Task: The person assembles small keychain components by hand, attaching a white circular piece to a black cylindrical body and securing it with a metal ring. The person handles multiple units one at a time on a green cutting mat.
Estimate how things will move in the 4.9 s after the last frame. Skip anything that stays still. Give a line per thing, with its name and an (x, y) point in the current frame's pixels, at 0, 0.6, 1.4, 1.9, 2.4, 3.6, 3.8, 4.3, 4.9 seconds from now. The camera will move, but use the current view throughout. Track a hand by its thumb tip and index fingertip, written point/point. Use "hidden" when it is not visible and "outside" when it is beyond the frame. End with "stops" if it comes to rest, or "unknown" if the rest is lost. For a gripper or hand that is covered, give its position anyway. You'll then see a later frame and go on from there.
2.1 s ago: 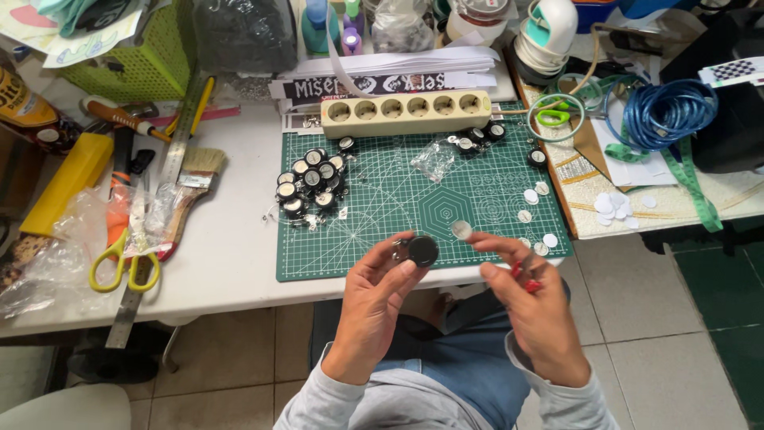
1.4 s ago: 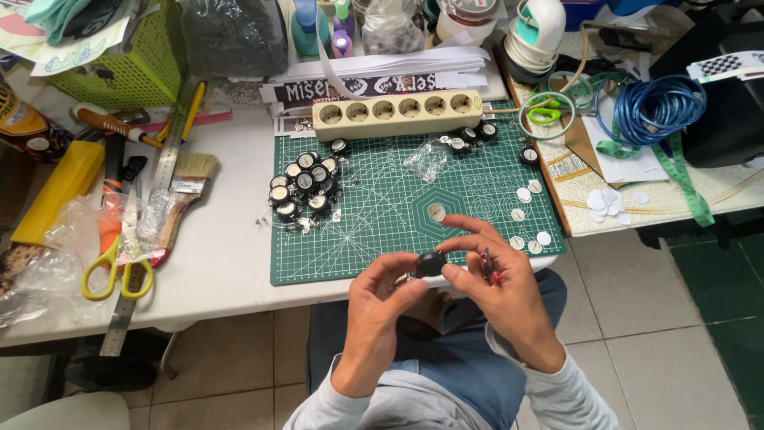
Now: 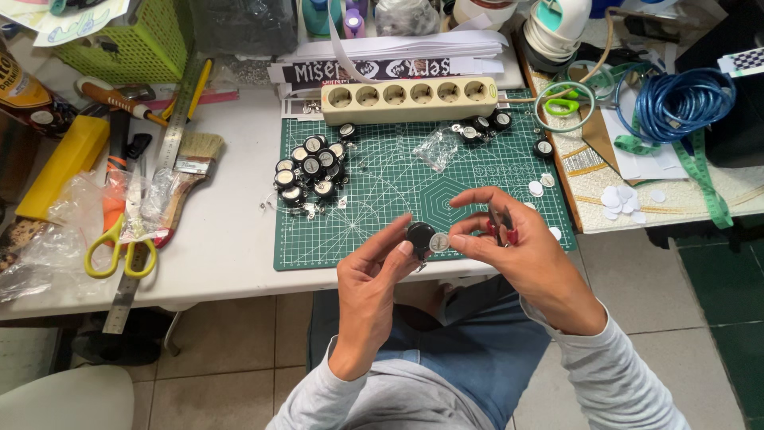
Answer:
black round badge reel: (420, 239) (393, 227) (401, 228) stops
white round label sticker: (438, 242) (408, 231) stops
red-handled thread snips: (501, 229) (473, 208) (462, 212) stops
left hand: (407, 245)/(406, 215) (378, 235)/(380, 207) (386, 238)/(388, 210) (386, 236)/(388, 210) (387, 237)/(389, 210) (386, 237)/(388, 212) (386, 239)/(388, 213) (394, 243)/(389, 214) (393, 243)/(388, 213)
right hand: (457, 240)/(453, 209) (424, 228)/(420, 192) (416, 233)/(418, 187) stops

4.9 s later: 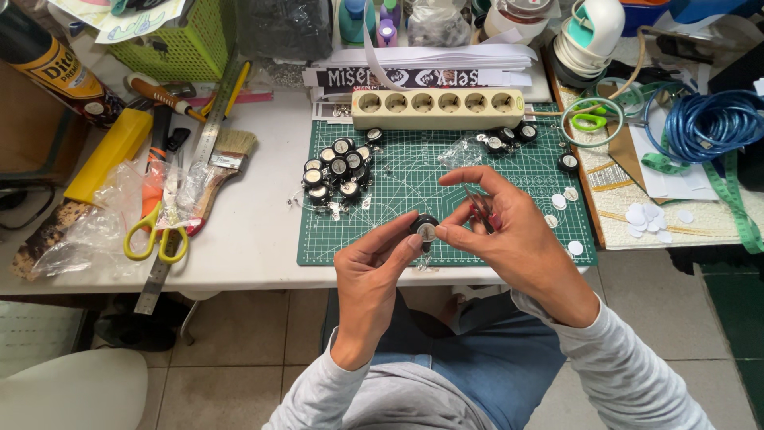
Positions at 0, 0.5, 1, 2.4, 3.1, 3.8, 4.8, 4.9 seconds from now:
black round badge reel: (425, 229) (423, 230) (419, 228) (430, 219) (439, 205) stops
white round label sticker: (426, 233) (424, 233) (419, 231) (430, 220) (439, 208) stops
left hand: (415, 242)/(412, 213) (416, 241)/(411, 214) (412, 236)/(408, 210) (421, 229)/(422, 203) (434, 206)/(435, 188) (437, 209)/(435, 181) (433, 204)/(429, 182) (433, 206)/(430, 190)
right hand: (438, 231)/(439, 186) (437, 233)/(440, 188) (442, 228)/(441, 201) (436, 229)/(435, 212) (448, 201)/(443, 193) (449, 210)/(445, 187) stops

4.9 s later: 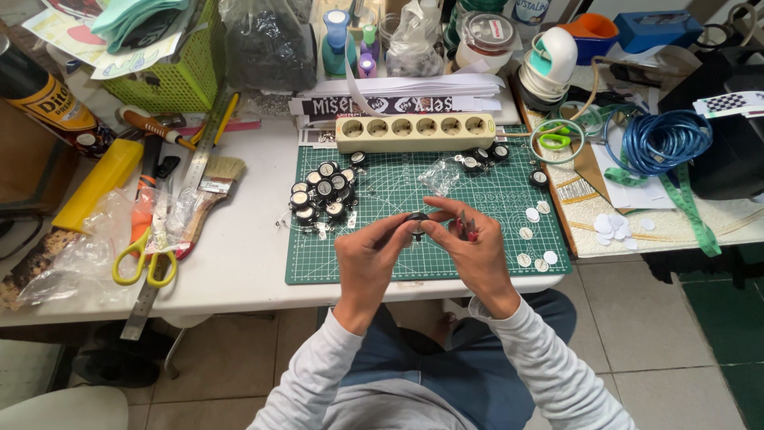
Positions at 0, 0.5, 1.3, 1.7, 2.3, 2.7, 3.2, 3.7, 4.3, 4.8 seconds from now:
black round badge reel: (418, 222) (392, 251) (326, 225) (319, 212) (311, 214) stops
white round label sticker: (418, 225) (393, 252) (326, 225) (319, 212) (311, 213) stops
red-handled thread snips: (466, 227) (436, 257) (457, 283) (500, 240) (557, 182) (451, 262) (461, 267) (459, 272) (451, 276) (474, 254)
black round badge reel: (538, 178) (538, 178) (538, 178) (538, 178) (539, 183) (424, 252) (420, 253) (419, 251) (417, 250) (403, 247)
left hand: (410, 226)/(407, 212) (386, 257)/(383, 242) (323, 225)/(316, 206) (317, 209)/(311, 199) (319, 198)/(313, 187) (414, 242)/(429, 233) (406, 247)/(416, 239) (404, 245)/(418, 239) (406, 248)/(418, 239) (385, 233)/(406, 227)
right hand: (426, 227)/(426, 209) (399, 260)/(399, 245) (421, 277)/(410, 271) (546, 194)/(550, 177) (537, 196)/(539, 172) (432, 265)/(419, 233) (422, 266)/(428, 241) (420, 264)/(428, 237) (418, 263)/(424, 238) (449, 246)/(457, 223)

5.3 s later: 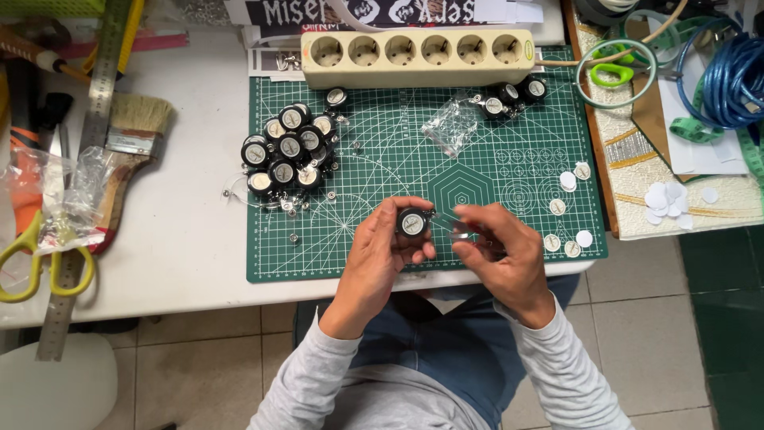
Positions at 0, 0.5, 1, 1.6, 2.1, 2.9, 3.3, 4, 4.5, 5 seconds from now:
left hand: (386, 201)/(426, 207) (392, 198)/(438, 211) (394, 199)/(439, 208) (398, 201)/(438, 209) (399, 201)/(441, 209) stops
right hand: (453, 244)/(457, 210) (440, 245)/(447, 219) stops

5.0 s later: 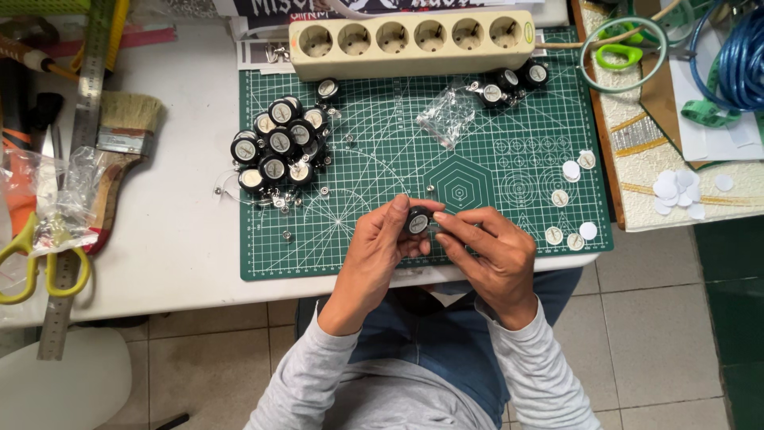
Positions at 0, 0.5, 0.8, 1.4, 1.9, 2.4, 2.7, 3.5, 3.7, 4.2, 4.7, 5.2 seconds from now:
red-handled thread snips: (460, 240) (461, 242) (461, 241) (464, 239) (464, 237) (462, 236) (460, 234) (455, 237) hidden hidden hidden (534, 241)
left hand: (399, 199)/(439, 210) (402, 200)/(440, 211) (403, 200)/(441, 213) (404, 201)/(441, 210) (405, 203)/(442, 205) (407, 204)/(441, 199) (410, 205)/(441, 197) (420, 210)/(440, 205) (425, 213)/(439, 205) (427, 215)/(444, 200) (423, 219)/(441, 198) (418, 211)/(436, 189)
right hand: (440, 234)/(442, 214) (439, 234)/(442, 213) (441, 233)/(443, 212) (442, 231)/(446, 210) (442, 230)/(446, 207) (445, 230)/(449, 206) (445, 232)/(451, 206) (442, 233)/(446, 215) (441, 235)/(445, 219) (443, 235)/(441, 222) (440, 236)/(440, 225) (495, 235)/(517, 193)

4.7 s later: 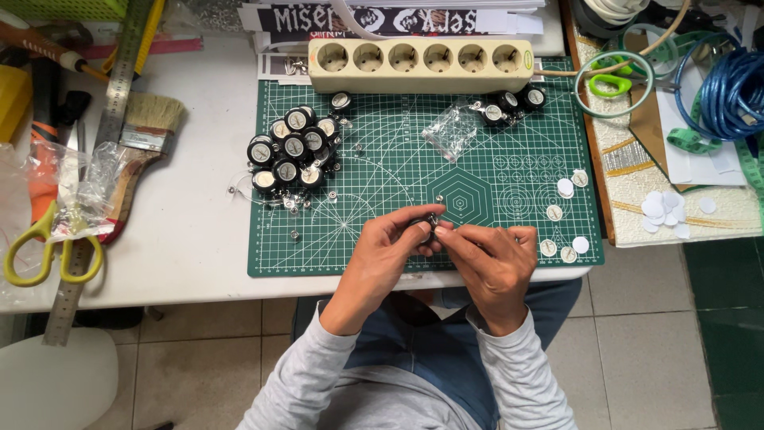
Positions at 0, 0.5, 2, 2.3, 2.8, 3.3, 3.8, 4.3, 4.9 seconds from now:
red-handled thread snips: hidden (529, 242) (680, 184) (680, 184) (680, 184) (680, 184) (680, 184) (657, 152) (599, 228)
black round badge reel: (426, 231) (422, 225) (425, 223) (425, 227) (425, 225) (426, 222) (432, 221) (411, 227) (443, 244)
left hand: (426, 226)/(443, 208) (421, 218)/(439, 199) (422, 220)/(436, 191) (408, 215)/(436, 193) (413, 215)/(435, 191) (416, 215)/(434, 188) (421, 213)/(438, 183) (386, 209)/(414, 203) (421, 226)/(455, 214)
right hand: (441, 242)/(442, 230) (493, 243)/(514, 204) (435, 242)/(434, 223) (438, 238)/(437, 222) (436, 240)/(433, 221) (437, 237)/(435, 223) (445, 233)/(450, 223) (633, 161)/(649, 140) (576, 228)/(576, 187)

